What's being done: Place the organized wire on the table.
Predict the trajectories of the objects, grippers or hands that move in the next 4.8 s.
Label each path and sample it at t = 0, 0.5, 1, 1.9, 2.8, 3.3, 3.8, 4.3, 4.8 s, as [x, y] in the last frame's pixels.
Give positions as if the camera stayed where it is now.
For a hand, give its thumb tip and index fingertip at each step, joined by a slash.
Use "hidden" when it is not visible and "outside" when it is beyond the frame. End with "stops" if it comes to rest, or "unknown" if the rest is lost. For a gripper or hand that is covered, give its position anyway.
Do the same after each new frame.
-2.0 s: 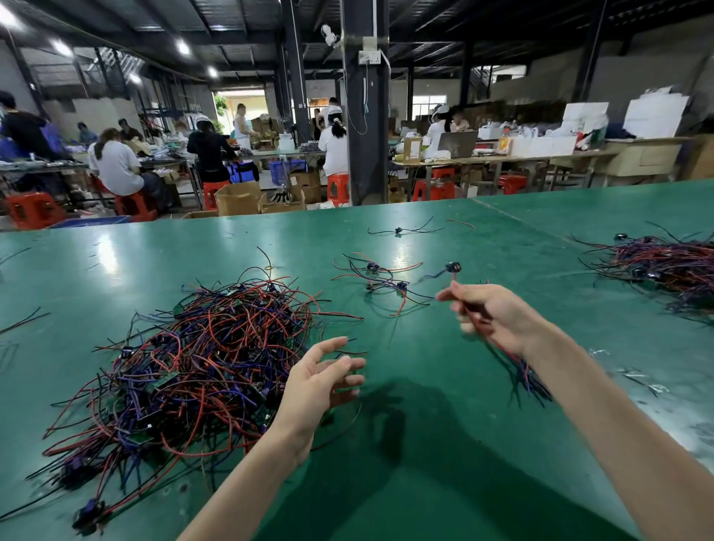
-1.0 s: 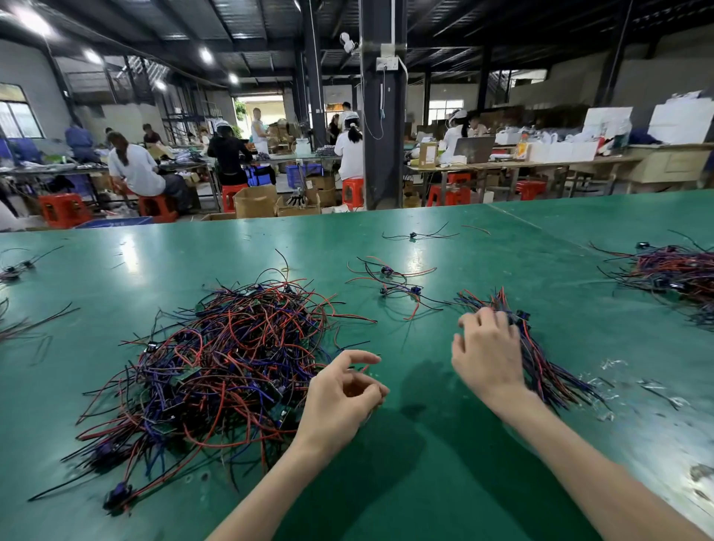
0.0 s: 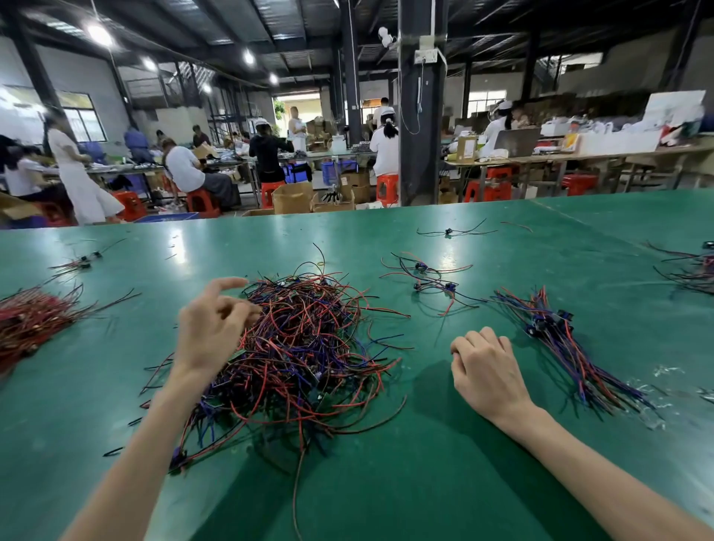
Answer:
red, black and purple wire with small black module: hidden [243, 357] [290, 247] [418, 352] [432, 367] [430, 363] [432, 372] stops
left hand: [246, 306]/[248, 282] [244, 356]/[242, 352] [285, 253]/[293, 244] [416, 354]/[428, 345] [431, 366]/[434, 357] [430, 362]/[424, 353] [431, 368]/[430, 367] [437, 378]/[430, 369] [431, 379]/[437, 376]
right hand: [457, 353]/[457, 358] [457, 354]/[454, 357] [454, 351]/[450, 354] [428, 347]/[416, 352] [431, 357]/[420, 359] [430, 350]/[434, 353] [430, 356]/[429, 354] [433, 355]/[430, 361] [423, 359]/[428, 361]

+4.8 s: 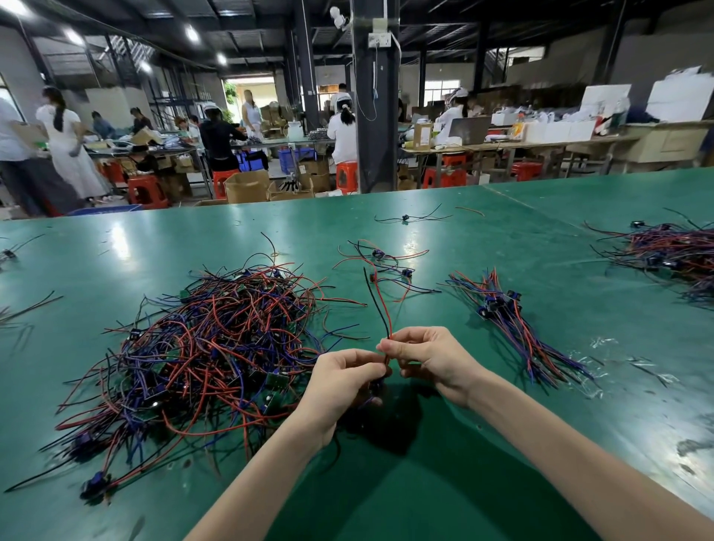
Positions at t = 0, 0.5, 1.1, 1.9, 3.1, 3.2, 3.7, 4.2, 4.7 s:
red, black and purple wire with small black module: [383, 365] [383, 363] [378, 368] [382, 374] [384, 377] stops
left hand: [386, 368]/[391, 364] [387, 366]/[388, 370] [384, 370]/[382, 377] [387, 375]/[402, 365] [393, 378]/[409, 369] stops
right hand: [377, 349]/[382, 349] [379, 343]/[383, 341] [422, 303]/[419, 314] [421, 308]/[422, 316] [430, 311]/[434, 320] [430, 313]/[434, 322] [438, 303]/[438, 313] [438, 312]/[441, 320] [434, 321]/[435, 326]

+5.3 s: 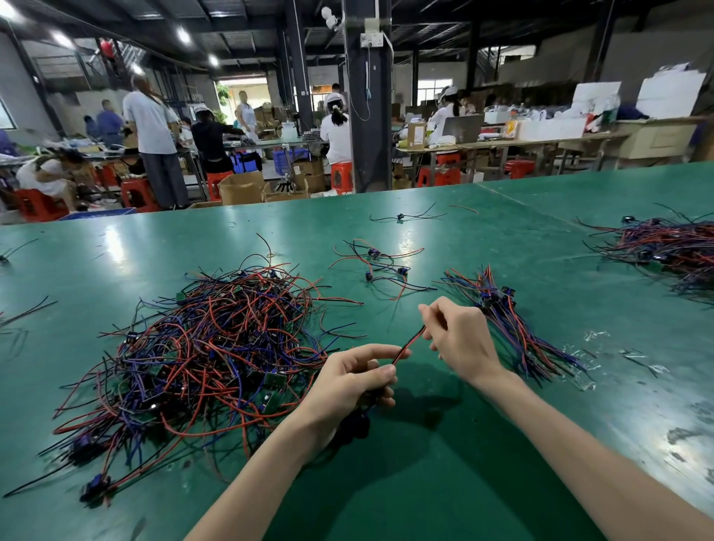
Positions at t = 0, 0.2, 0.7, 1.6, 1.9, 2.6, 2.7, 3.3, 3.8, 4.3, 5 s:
red, black and purple wire with small black module: [385, 374] [385, 372] [387, 378] [354, 344] [358, 332] [353, 327] [352, 326] [339, 320] [318, 313] [299, 305] [289, 304]
left hand: [396, 372]/[412, 357] [395, 371]/[410, 355] [395, 381]/[412, 371] [355, 325]/[359, 318] [370, 338]/[376, 340] [361, 335]/[362, 328] [360, 333]/[361, 327] [346, 328]/[346, 320] [333, 324]/[321, 308] [314, 312]/[311, 307] [306, 309]/[305, 303]
right hand: [421, 305]/[431, 328] [428, 298]/[429, 322] [429, 302]/[428, 317] [351, 365]/[349, 369] [363, 353]/[356, 357] [354, 356]/[364, 359] [355, 355]/[364, 359] [356, 365]/[362, 368] [349, 380]/[356, 385] [350, 383]/[351, 393] [357, 375]/[347, 383]

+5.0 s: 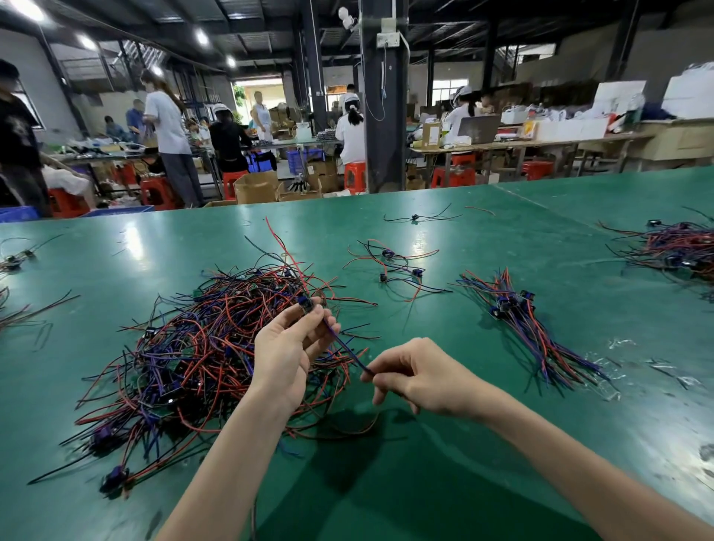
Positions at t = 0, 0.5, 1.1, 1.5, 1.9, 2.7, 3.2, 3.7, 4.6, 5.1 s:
red, black and purple wire with small black module: [306, 303] [299, 303] [298, 301] [306, 302] [299, 302] [291, 303] [288, 305] [290, 298] [366, 327] [517, 304]
left hand: [323, 309]/[322, 303] [314, 306]/[314, 305] [314, 305]/[310, 297] [323, 306]/[320, 297] [314, 304]/[311, 297] [306, 306]/[302, 299] [304, 308]/[300, 302] [305, 305]/[296, 297] [379, 335]/[383, 323] [381, 345]/[387, 333]
right hand: [373, 377]/[363, 384] [377, 377]/[360, 381] [382, 369]/[371, 381] [385, 366]/[378, 380] [388, 380]/[376, 385] [369, 375]/[350, 390] [379, 393]/[362, 401] [371, 394]/[362, 398] [379, 348]/[382, 357] [514, 301]/[512, 308]

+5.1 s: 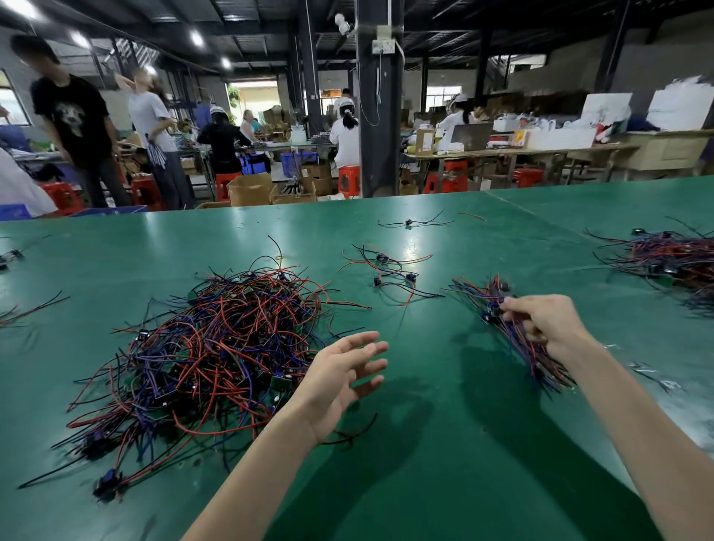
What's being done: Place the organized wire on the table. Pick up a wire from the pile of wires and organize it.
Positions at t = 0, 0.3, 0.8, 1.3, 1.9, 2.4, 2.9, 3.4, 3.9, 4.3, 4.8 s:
short red and black wire with small circuit board: hidden hidden hidden hidden [251, 279] [252, 251] [362, 308] [403, 273] stops
left hand: [376, 349]/[382, 336] [373, 349]/[381, 339] [371, 357]/[381, 352] [264, 296]/[274, 280] [249, 284]/[252, 287] [261, 209]/[255, 210] [334, 270]/[333, 271] [377, 283]/[360, 261] [270, 306]/[269, 298] [263, 294]/[269, 290] [260, 288]/[266, 289]
right hand: [505, 306]/[503, 313] [517, 320]/[516, 322] [507, 303]/[506, 299] [457, 333]/[458, 336] [438, 338]/[435, 339] [437, 338]/[433, 338] [412, 344]/[408, 348] [414, 349]/[410, 356] stops

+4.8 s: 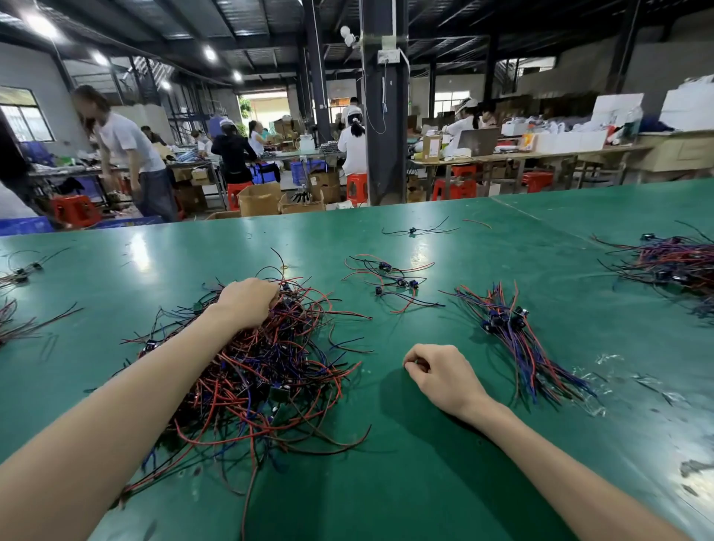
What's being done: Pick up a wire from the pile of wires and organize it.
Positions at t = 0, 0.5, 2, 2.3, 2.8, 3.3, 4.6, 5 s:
red, black and purple wire with small black module: [276, 294] [249, 257] [397, 326] [402, 319] [408, 339] [414, 361] [428, 386] [412, 384]
left hand: [261, 299]/[267, 301] [254, 251]/[261, 241] [381, 321]/[383, 320] [398, 335]/[393, 333] [408, 350]/[402, 346] [411, 377]/[410, 371] [443, 391]/[438, 390] [411, 382]/[422, 384]
right hand: [410, 363]/[405, 368] [409, 364]/[404, 369] [401, 323]/[392, 330] [408, 315]/[399, 323] [407, 335]/[396, 333] [406, 346]/[409, 348] [432, 319]/[439, 325] [435, 321]/[440, 326]

